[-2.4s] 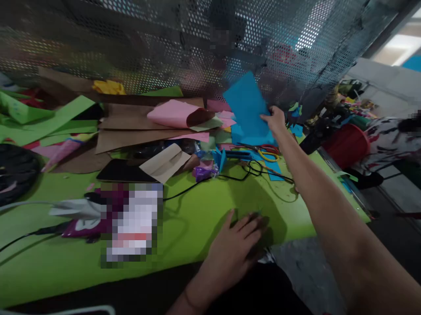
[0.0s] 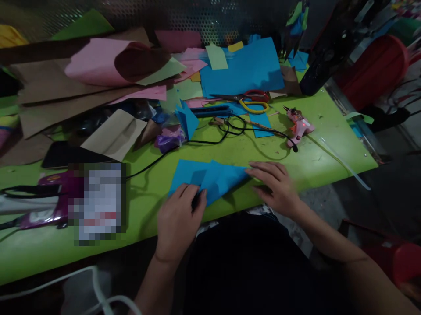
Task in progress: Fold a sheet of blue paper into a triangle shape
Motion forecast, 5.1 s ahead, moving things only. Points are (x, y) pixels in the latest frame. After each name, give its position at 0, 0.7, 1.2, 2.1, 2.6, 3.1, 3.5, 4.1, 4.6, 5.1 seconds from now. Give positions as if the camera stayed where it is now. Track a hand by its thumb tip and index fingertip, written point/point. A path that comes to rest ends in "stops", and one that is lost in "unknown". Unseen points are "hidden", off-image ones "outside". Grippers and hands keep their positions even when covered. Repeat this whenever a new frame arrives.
blue paper sheet: (209, 179) (209, 179) (208, 179) (211, 179) (211, 178) (210, 179) (206, 181) (202, 181) (204, 184) (201, 189)
left hand: (204, 190)/(200, 201) (200, 191)/(197, 202) (200, 190)/(196, 201) (199, 190)/(196, 202) (199, 190)/(196, 203) (199, 192)/(196, 187) (203, 194)/(215, 184) (223, 208)/(222, 194) (210, 216)/(218, 195) (189, 239)/(192, 217)
right hand: (253, 184)/(243, 171) (249, 200)/(235, 185) (248, 201)/(235, 188) (248, 199)/(235, 184) (248, 198)/(236, 184) (246, 198)/(234, 186) (245, 198)/(234, 185) (230, 218)/(218, 197) (250, 194)/(241, 176) (250, 194)/(243, 177)

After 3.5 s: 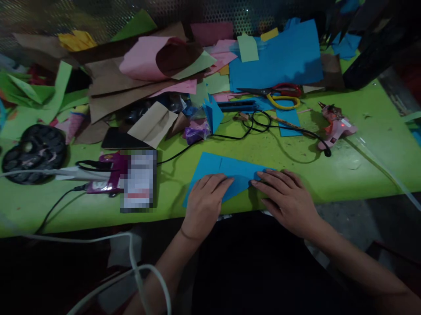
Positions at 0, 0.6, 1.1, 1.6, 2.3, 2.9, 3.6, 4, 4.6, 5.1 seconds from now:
blue paper sheet: (225, 175) (221, 174) (224, 177) (220, 182) (235, 193) (227, 198) (245, 164) (245, 167) (250, 185) (256, 176)
left hand: (221, 186)/(234, 179) (239, 203)/(239, 190) (226, 209)/(235, 190) (205, 226)/(210, 207) (228, 225)/(228, 207) (217, 209)/(218, 198) (222, 166)/(221, 165) (214, 165)/(213, 168) (212, 172)/(210, 166) (219, 177)/(212, 165)
right hand: (262, 197)/(252, 183) (246, 215)/(235, 192) (268, 194)/(260, 175) (268, 195)/(263, 176) (276, 216)/(269, 220) (281, 231)/(268, 225) (260, 170)/(260, 156) (263, 171)/(261, 160) (270, 170)/(267, 165) (279, 168)/(267, 161)

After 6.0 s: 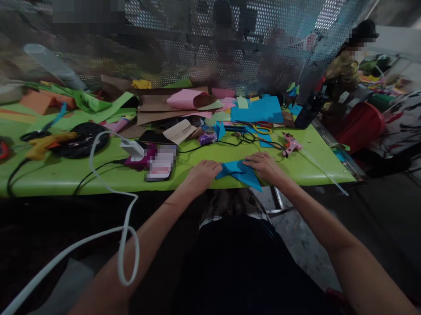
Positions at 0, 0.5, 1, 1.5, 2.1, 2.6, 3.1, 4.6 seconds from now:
blue paper sheet: (239, 172) (243, 173) (242, 175) (235, 172) (232, 172) (239, 172) (243, 158) (236, 166)
left hand: (215, 173)/(222, 171) (230, 175)/(231, 163) (229, 182)/(232, 166) (227, 184)/(228, 167) (217, 182)/(219, 167) (218, 178)/(216, 162) (234, 172)/(230, 156) (232, 174)/(241, 165)
right hand: (252, 166)/(242, 164) (252, 166)/(241, 164) (237, 164)/(231, 159) (240, 179)/(236, 163) (241, 180)/(240, 163) (246, 170)/(243, 164) (259, 155)/(255, 157) (253, 180)/(248, 165)

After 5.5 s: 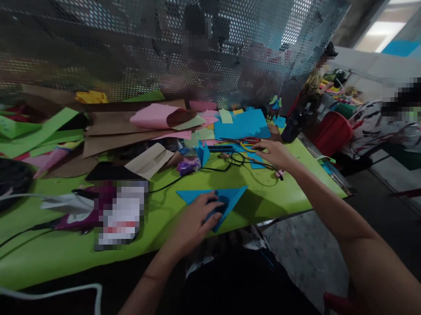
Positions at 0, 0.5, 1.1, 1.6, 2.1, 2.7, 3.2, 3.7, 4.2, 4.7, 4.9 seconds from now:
blue utility knife: (220, 149) (217, 147) (257, 161) (264, 203) (271, 215) (272, 216) (270, 208) (268, 207) (268, 210) (257, 215) (257, 215)
left hand: (222, 213)/(225, 205) (231, 238)/(225, 207) (206, 225)/(221, 217) (208, 216)/(210, 215) (206, 204)/(205, 194) (226, 220)/(231, 203) (229, 208)/(228, 190) (228, 206)/(231, 190) unknown
right hand: (256, 152)/(249, 149) (226, 150)/(221, 144) (260, 168)/(254, 156) (268, 203)/(258, 197) (274, 224)/(262, 208) (275, 222)/(263, 208) (273, 214)/(263, 200) (272, 212)/(261, 200) (271, 215)/(260, 202) (262, 220)/(253, 207) (262, 221)/(252, 207)

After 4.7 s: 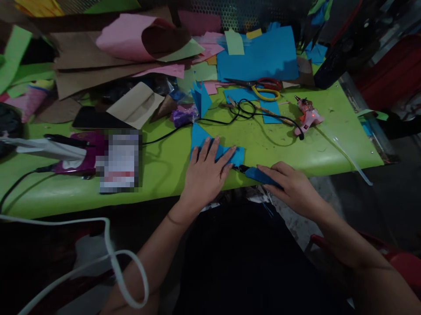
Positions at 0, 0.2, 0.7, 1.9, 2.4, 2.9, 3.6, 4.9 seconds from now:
blue paper sheet: (216, 151) (217, 151) (219, 151) (222, 153) (227, 155) (230, 156) (231, 151) (226, 157)
blue utility knife: (261, 177) (261, 177) (262, 177) (256, 180) (258, 172) (257, 176) (251, 178) (259, 152)
left hand: (230, 165)/(235, 147) (230, 164)/(234, 146) (227, 162)/(233, 146) (222, 163)/(228, 146) (230, 162)/(230, 145) (228, 161)/(230, 141) (230, 153)/(230, 135) (221, 158)/(225, 140)
right hand: (267, 183)/(258, 168) (266, 184)/(257, 169) (268, 185)/(259, 169) (261, 187)/(252, 171) (265, 178)/(256, 163) (266, 183)/(256, 169) (259, 184)/(248, 170) (263, 159)/(250, 142)

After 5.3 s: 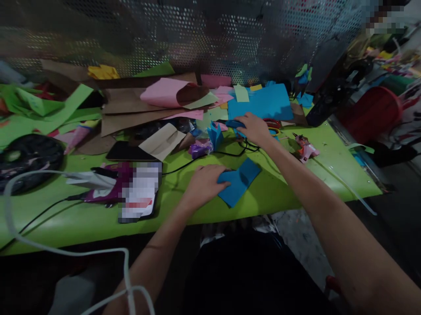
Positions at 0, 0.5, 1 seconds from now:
blue paper sheet: (232, 185) (229, 174) (232, 166)
left hand: (228, 181)/(230, 173) (226, 170)/(221, 170) (226, 164)/(222, 165)
right hand: (239, 127)/(235, 120) (243, 147)/(244, 147) outside

